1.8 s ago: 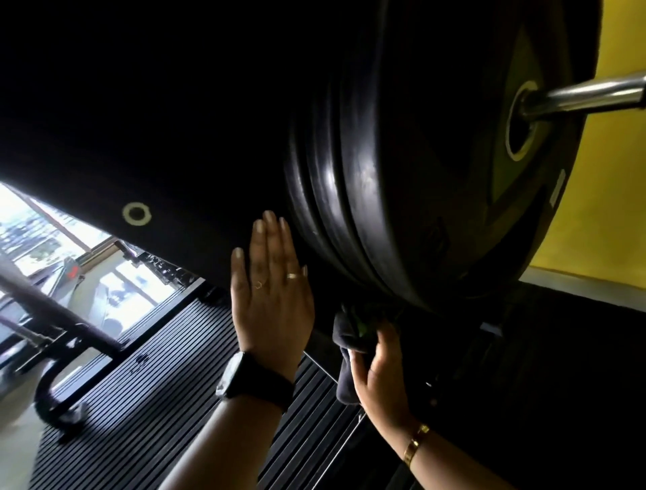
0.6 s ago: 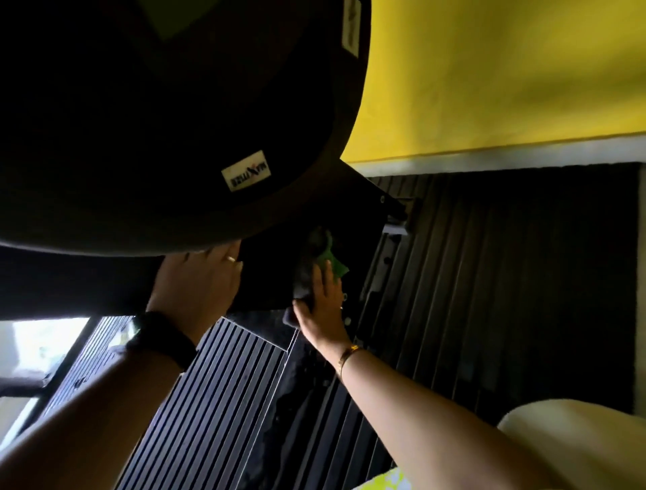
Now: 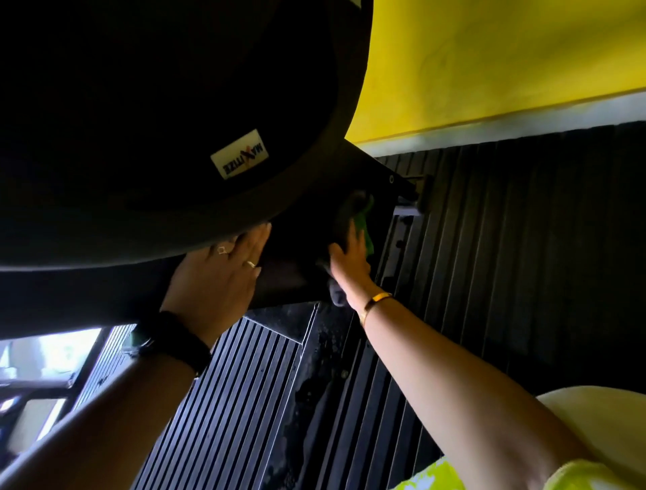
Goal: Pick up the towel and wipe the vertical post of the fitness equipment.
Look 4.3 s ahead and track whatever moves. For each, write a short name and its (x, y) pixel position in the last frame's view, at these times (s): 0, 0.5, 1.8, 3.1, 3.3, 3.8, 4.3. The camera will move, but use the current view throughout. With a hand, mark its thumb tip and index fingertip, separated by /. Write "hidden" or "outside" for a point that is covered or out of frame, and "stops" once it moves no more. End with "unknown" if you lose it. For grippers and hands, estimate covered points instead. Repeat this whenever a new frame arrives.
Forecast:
green and dark gray towel: (353, 227) (336, 173) (342, 207) (303, 284) (244, 309) outside hidden
left hand: (257, 261)/(256, 212) (284, 280)/(294, 230) (285, 271)/(293, 223) (245, 301)/(244, 261) (143, 320)/(122, 261) outside unknown
right hand: (329, 247)/(348, 215) (306, 200)/(320, 170) (318, 257)/(331, 213) (282, 319)/(290, 271) (220, 342)/(239, 283) outside unknown

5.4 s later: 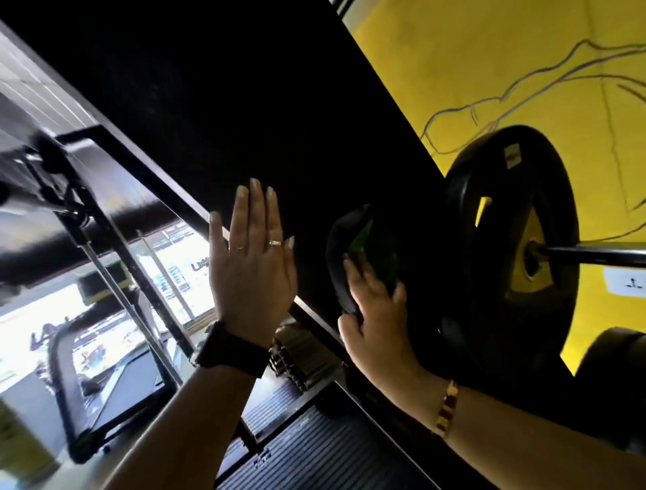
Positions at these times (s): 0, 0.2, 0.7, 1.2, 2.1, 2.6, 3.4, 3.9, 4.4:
green and dark gray towel: (361, 253) (343, 227) (309, 147) outside (78, 66) (92, 35) outside (356, 26) (378, 100)
left hand: (288, 228)/(261, 184) (256, 194)/(219, 146) (222, 144)/(163, 96) (267, 152)/(230, 105) (305, 173)/(288, 125) (303, 174)/(287, 125) (280, 159)/(230, 117) (273, 157)/(227, 113) (268, 155)/(226, 109)
right hand: (344, 307)/(344, 253) (331, 292)/(318, 228) (285, 218)/(262, 157) (235, 71)/outside (163, 115)/(89, 118) (162, 81)/(77, 64) (255, 58)/outside (334, 94)/(321, 24) (340, 136)/(357, 74)

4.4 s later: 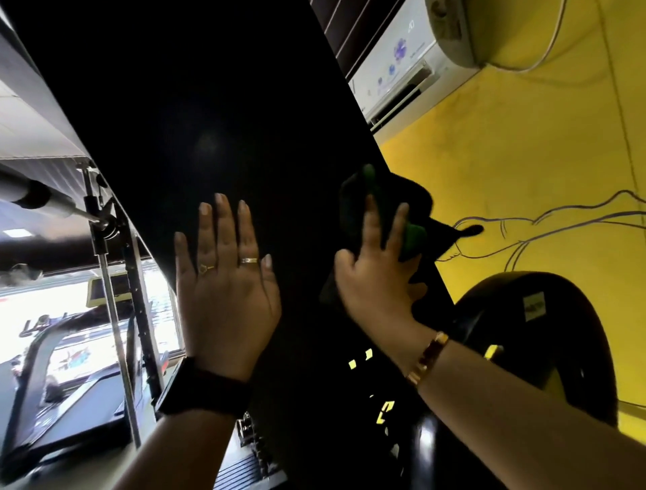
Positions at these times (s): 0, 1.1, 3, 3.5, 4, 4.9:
green and dark gray towel: (392, 217) (346, 347) (336, 451) hidden hidden (46, 113)
left hand: (260, 248)/(231, 196) (265, 259)/(239, 207) (263, 299)/(251, 253) unknown
right hand: (345, 242)/(375, 189) (291, 410)/(319, 333) outside/(330, 405) unknown

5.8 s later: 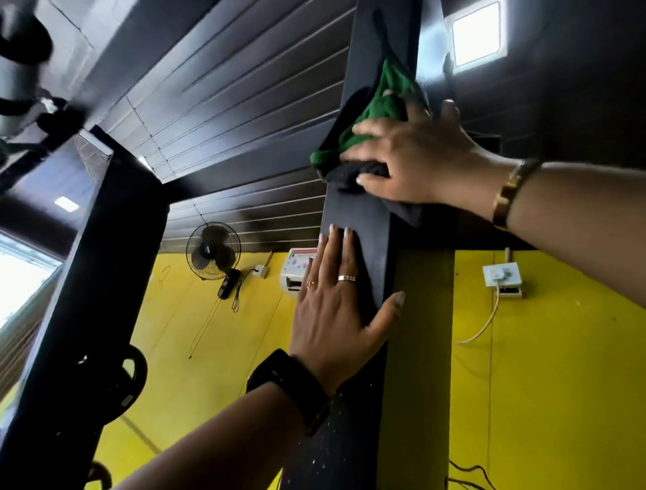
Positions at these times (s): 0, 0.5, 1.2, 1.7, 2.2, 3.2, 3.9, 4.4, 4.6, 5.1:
green and dark gray towel: (376, 131) (378, 86) (370, 136) (358, 290) (336, 439) outside outside outside outside outside
left hand: (404, 292)/(346, 221) (395, 273)/(353, 196) (352, 256)/(322, 211) (255, 286)/(287, 279) (363, 274)/(373, 223) (369, 359)/(368, 298) (364, 447)/(357, 368) outside/(345, 406) outside/(341, 434) outside
right hand: (352, 179)/(341, 148) (351, 132)/(337, 103) (343, 187)/(326, 155) (333, 362)/(326, 309) outside/(295, 474) outside outside outside outside outside

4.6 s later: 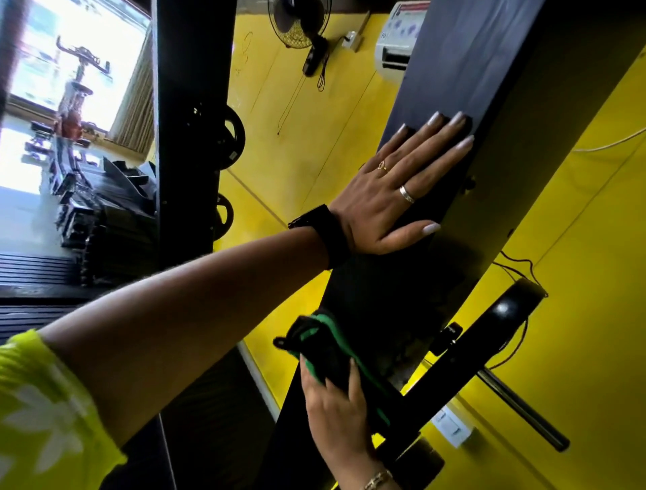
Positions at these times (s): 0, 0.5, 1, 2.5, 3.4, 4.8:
green and dark gray towel: (333, 359) (332, 333) (336, 354) (314, 405) (306, 384) (302, 424)
left hand: (443, 204)/(441, 133) (398, 267)/(442, 241) (385, 290)/(418, 251) (387, 291)/(401, 255) (347, 333)/(373, 313) (337, 363)/(349, 328)
right hand: (327, 397)/(315, 374) (317, 379)/(311, 344) (322, 396)/(317, 364) (314, 452)/(299, 416) (302, 427)/(292, 403) (300, 462)/(288, 450)

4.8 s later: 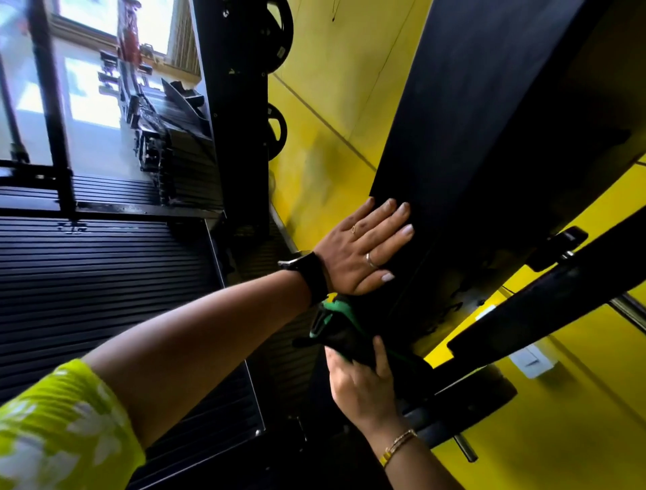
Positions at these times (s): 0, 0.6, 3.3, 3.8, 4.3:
green and dark gray towel: (351, 333) (348, 346) hidden hidden (301, 445)
left hand: (395, 263)/(414, 214) (373, 315)/(398, 277) (331, 396)/(340, 381) (330, 394)/(337, 374) (313, 391)/(319, 375)
right hand: (348, 369)/(335, 356) (330, 359)/(326, 343) unknown

